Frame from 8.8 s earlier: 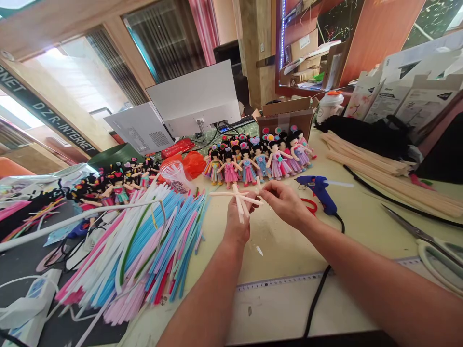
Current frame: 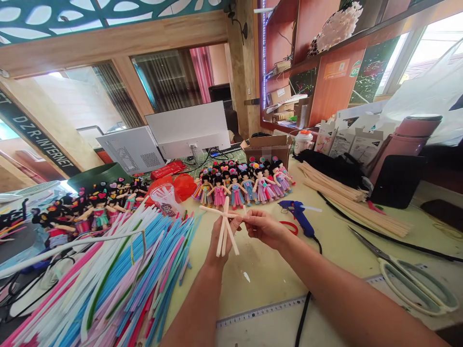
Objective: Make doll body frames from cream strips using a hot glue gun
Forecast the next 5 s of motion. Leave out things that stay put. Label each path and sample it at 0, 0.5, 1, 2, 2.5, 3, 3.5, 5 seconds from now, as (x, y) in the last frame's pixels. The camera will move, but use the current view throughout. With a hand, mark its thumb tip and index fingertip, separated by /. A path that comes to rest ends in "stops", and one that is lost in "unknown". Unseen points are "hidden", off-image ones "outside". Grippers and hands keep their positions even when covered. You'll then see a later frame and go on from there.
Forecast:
cream strip doll frame: (225, 216) (225, 215) (233, 202) (225, 213) (222, 216) (223, 216) (223, 215) (230, 211)
left hand: (248, 219)/(242, 220) (245, 218)/(241, 219) (220, 207)/(229, 213) (238, 213)/(235, 221) (240, 215)/(235, 221) (241, 215)/(238, 220) stops
right hand: (241, 218)/(249, 223) (243, 218)/(247, 224) (248, 208)/(254, 213) (242, 218)/(243, 225) (242, 217)/(245, 224) (241, 216)/(246, 222) (240, 216)/(246, 222) (247, 210)/(253, 216)

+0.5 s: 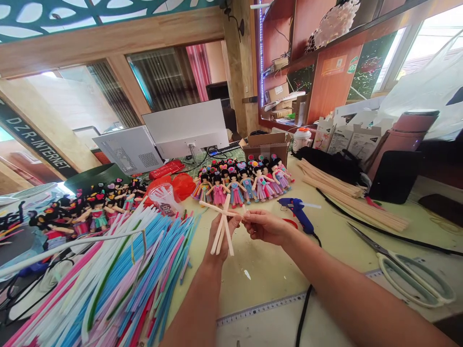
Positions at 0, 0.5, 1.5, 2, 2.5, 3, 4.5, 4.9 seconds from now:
cream strip doll frame: (224, 214) (233, 200) (224, 212) (222, 215) (223, 215) (223, 214) (229, 209) (232, 207)
left hand: (244, 217)/(241, 218) (219, 206)/(228, 211) (238, 211)/(234, 220) (239, 213)/(234, 219) (240, 214)/(238, 218) (240, 215)/(238, 217) (240, 216)/(239, 216) (234, 209)/(237, 220)
right hand: (242, 217)/(247, 222) (248, 206)/(254, 211) (241, 216)/(242, 223) (241, 215)/(245, 222) (241, 215)/(245, 220) (239, 214)/(246, 220) (246, 208)/(253, 214) (250, 206)/(254, 212)

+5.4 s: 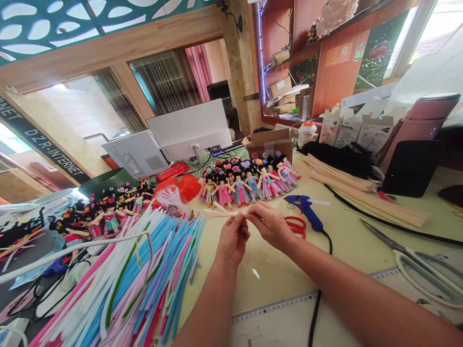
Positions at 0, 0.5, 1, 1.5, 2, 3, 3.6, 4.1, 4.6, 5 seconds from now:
cream strip doll frame: (229, 214) (229, 214) (229, 216) (228, 215) (229, 215) (231, 215) (242, 198) (231, 212) stops
left hand: (244, 212)/(242, 218) (246, 213)/(241, 216) (247, 213)/(243, 217) (247, 214)/(245, 214) (248, 214)/(247, 214) (251, 215)/(248, 215) (224, 208)/(225, 215) (242, 209)/(242, 220) (245, 212)/(240, 217) (247, 213)/(243, 217)
right hand: (247, 215)/(251, 223) (248, 214)/(253, 221) (246, 213)/(253, 219) (246, 211)/(252, 219) (246, 212)/(254, 219) (248, 211)/(254, 219) (259, 199)/(264, 205) (247, 215)/(250, 223) (248, 214)/(251, 221) (247, 213)/(253, 218)

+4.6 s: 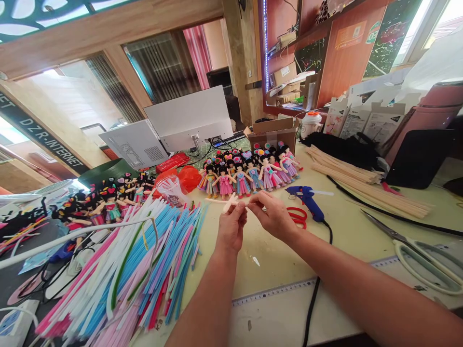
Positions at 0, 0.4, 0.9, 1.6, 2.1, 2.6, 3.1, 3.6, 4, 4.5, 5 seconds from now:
right hand: (249, 204)/(252, 210) (248, 203)/(254, 208) (248, 203)/(253, 208) (248, 202)/(254, 209) (247, 200)/(252, 208) (248, 201)/(254, 208) (252, 197)/(258, 203) (253, 200)/(255, 207) (249, 204)/(251, 210) (250, 201)/(252, 209) (252, 200)/(255, 207)

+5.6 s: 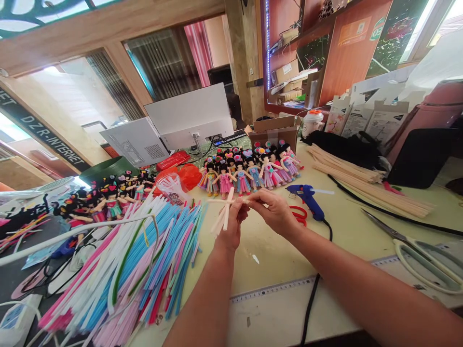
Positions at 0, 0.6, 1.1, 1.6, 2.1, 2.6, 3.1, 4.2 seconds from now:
blue hot glue gun: (308, 197) (308, 197) (308, 197) (308, 197) (308, 197) (308, 194) (289, 185) (285, 193)
right hand: (247, 202)/(247, 206) (247, 204)/(247, 206) (249, 201)/(251, 208) (246, 204)/(247, 201) (281, 219)/(291, 226) (297, 198)/(304, 198) (281, 187)/(279, 194) (279, 192)/(281, 207)

